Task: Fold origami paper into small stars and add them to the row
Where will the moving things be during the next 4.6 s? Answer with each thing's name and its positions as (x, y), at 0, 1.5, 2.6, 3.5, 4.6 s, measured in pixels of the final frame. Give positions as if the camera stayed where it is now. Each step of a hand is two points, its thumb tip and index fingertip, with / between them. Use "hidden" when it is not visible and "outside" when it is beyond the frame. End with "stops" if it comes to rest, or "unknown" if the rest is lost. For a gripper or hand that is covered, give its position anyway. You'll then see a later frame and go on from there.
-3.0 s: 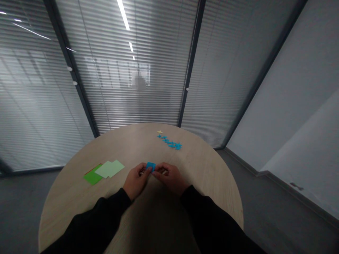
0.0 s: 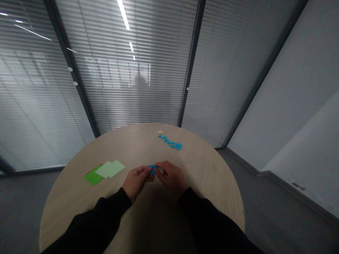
right hand: (155, 170)/(153, 166) (157, 173)/(153, 173) (155, 171)/(159, 174) (156, 169)/(156, 167) (156, 168)/(157, 169)

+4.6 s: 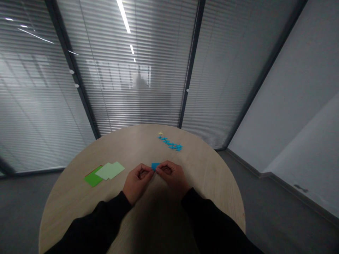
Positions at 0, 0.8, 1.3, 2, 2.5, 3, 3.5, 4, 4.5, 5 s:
left hand: (155, 171)/(151, 173) (153, 170)/(150, 164) (156, 170)/(156, 169) (154, 167)/(155, 169) (154, 167)/(154, 167) (154, 167)/(155, 168) stops
right hand: (156, 169)/(157, 169) (157, 168)/(161, 167) (158, 166)/(162, 160) (156, 168)/(157, 165) (157, 168)/(155, 166) (156, 169)/(156, 167) (157, 171)/(152, 169) (158, 174)/(151, 171) (158, 167)/(157, 167) (154, 172)/(156, 173)

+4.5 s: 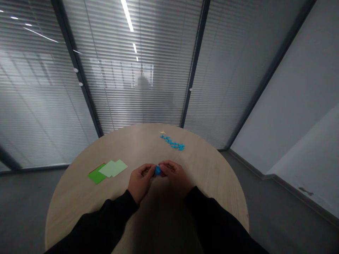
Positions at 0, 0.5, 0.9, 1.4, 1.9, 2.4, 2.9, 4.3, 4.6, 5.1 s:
small blue origami paper: (158, 170) (158, 170) (159, 170) (159, 170) (157, 169) (158, 168) (158, 169) (158, 164) stops
right hand: (160, 166)/(159, 167) (156, 171)/(159, 172) (156, 173)/(159, 172) (156, 173)/(160, 171) (156, 171)/(157, 171) (156, 171)/(158, 172) (157, 170)/(159, 173) (158, 170)/(157, 168) (159, 166)/(159, 166) (159, 166)/(159, 166)

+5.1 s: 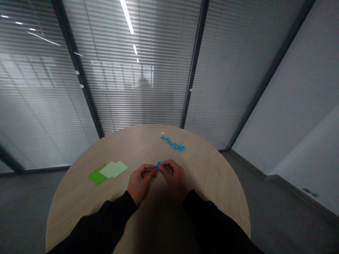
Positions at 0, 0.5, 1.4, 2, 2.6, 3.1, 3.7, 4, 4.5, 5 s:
left hand: (157, 170)/(156, 169) (157, 168)/(159, 174) (159, 171)/(158, 178) (160, 174)/(157, 182) (161, 174)/(159, 183) (158, 171)/(158, 178) (157, 169)/(158, 177) (157, 168)/(159, 178) (157, 168)/(158, 166) (154, 167)/(154, 168)
right hand: (160, 167)/(160, 167) (160, 167)/(162, 166) (158, 171)/(161, 162) (158, 172)/(159, 175) (160, 169)/(160, 173) (163, 166)/(166, 165) (160, 173)/(160, 170) (161, 170)/(159, 168) (160, 175)/(156, 173) (159, 175)/(156, 174)

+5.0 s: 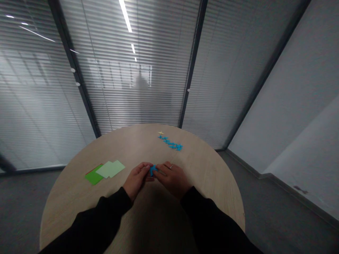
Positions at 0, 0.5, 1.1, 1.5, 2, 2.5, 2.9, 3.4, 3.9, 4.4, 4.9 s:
left hand: (152, 166)/(152, 167) (153, 166)/(154, 165) (155, 168)/(155, 160) (154, 168)/(152, 160) (153, 169)/(153, 164) (154, 170)/(156, 169) (153, 173)/(156, 170) (152, 173)/(156, 170) (154, 174)/(156, 172) (155, 171)/(156, 168) (154, 170)/(154, 168)
right hand: (157, 174)/(154, 173) (156, 174)/(155, 175) (157, 169)/(156, 170) (156, 170)/(155, 169) (155, 174)/(153, 168) (157, 171)/(157, 167) (156, 173)/(156, 168) (157, 173)/(155, 168) (157, 174)/(155, 169) (158, 171)/(158, 168) (157, 174)/(156, 174)

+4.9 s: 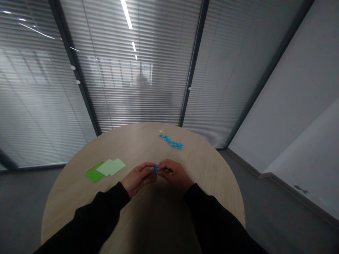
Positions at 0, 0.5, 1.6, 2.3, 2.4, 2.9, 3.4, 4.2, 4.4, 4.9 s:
right hand: (157, 172)/(157, 172) (157, 173)/(158, 164) (156, 176)/(155, 171) (155, 171)/(153, 166) (155, 170)/(154, 165) (154, 170)/(154, 166) (155, 170)/(154, 168) (154, 170)/(154, 170) stops

